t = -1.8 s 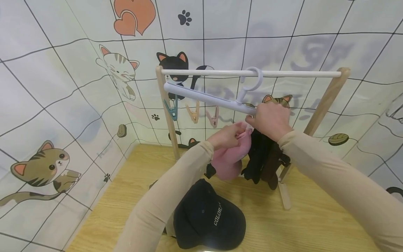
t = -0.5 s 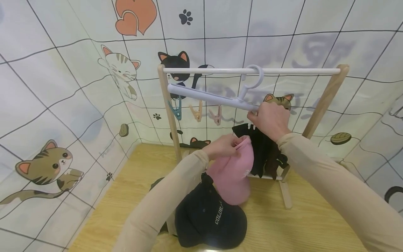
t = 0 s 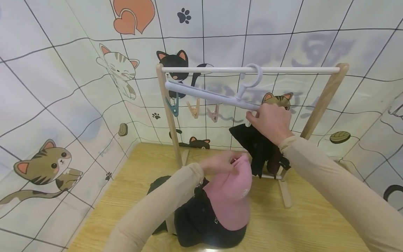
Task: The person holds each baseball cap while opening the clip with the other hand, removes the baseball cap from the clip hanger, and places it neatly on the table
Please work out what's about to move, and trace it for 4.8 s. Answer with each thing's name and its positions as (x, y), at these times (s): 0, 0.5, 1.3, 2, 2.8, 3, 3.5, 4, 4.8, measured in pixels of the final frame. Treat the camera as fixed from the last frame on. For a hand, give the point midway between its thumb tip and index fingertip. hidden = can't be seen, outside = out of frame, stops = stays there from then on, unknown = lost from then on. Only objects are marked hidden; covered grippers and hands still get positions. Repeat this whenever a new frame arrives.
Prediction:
pink baseball cap: (230, 193) (227, 204) (234, 215) (225, 217) stops
plain black baseball cap: (255, 147) (255, 147) (255, 147) (255, 147) (255, 147) (255, 147) (255, 147) (255, 147) (254, 164)
left hand: (245, 167) (233, 182) (232, 198) (207, 199) (204, 200) (204, 199) (209, 181) (243, 159) (275, 143)
right hand: (260, 118) (269, 112) (270, 117) (271, 118) (281, 117) (284, 115) (284, 115) (282, 120) (281, 123)

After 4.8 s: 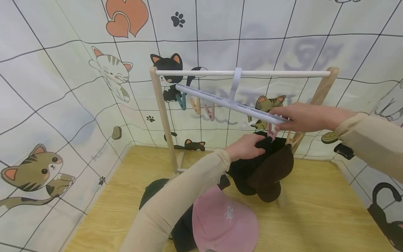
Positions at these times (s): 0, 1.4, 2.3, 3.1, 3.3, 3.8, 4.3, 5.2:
plain black baseball cap: (248, 167) (240, 170) (240, 173) (237, 204) (236, 205) (235, 220) (234, 223) (234, 224)
left hand: (268, 144) (259, 149) (257, 149) (250, 175) (245, 182) (232, 190) (215, 202) (213, 196)
right hand: (274, 124) (269, 128) (265, 125) (269, 125) (268, 132) (266, 133) (266, 128) (275, 123)

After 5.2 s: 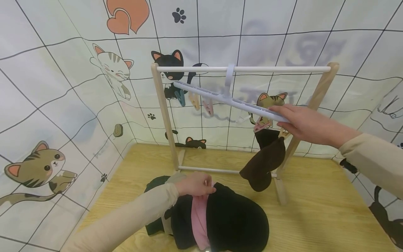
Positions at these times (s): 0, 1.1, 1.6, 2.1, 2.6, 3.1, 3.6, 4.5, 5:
brown baseball cap: (264, 162) (263, 163) (262, 167) (260, 169) (257, 170) (255, 170) (256, 171) (258, 182) (256, 191)
lavender clip hanger: (227, 100) (224, 101) (222, 101) (222, 101) (222, 101) (222, 101) (218, 99) (213, 100) (212, 99)
left hand: (215, 192) (267, 154) (273, 157) (268, 154) (265, 155) (264, 154) (263, 154) (266, 163) (263, 173)
right hand: (276, 119) (275, 116) (269, 120) (270, 125) (280, 139) (279, 136) (275, 132) (276, 120) (277, 124)

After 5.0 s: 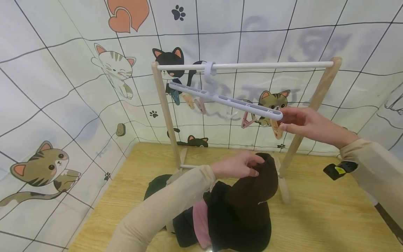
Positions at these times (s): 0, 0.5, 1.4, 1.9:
brown baseball cap: (254, 190) (251, 194) (252, 213) (251, 218)
left hand: (265, 171) (261, 176) (243, 194) (226, 204)
right hand: (279, 122) (277, 124) (272, 132) (269, 133)

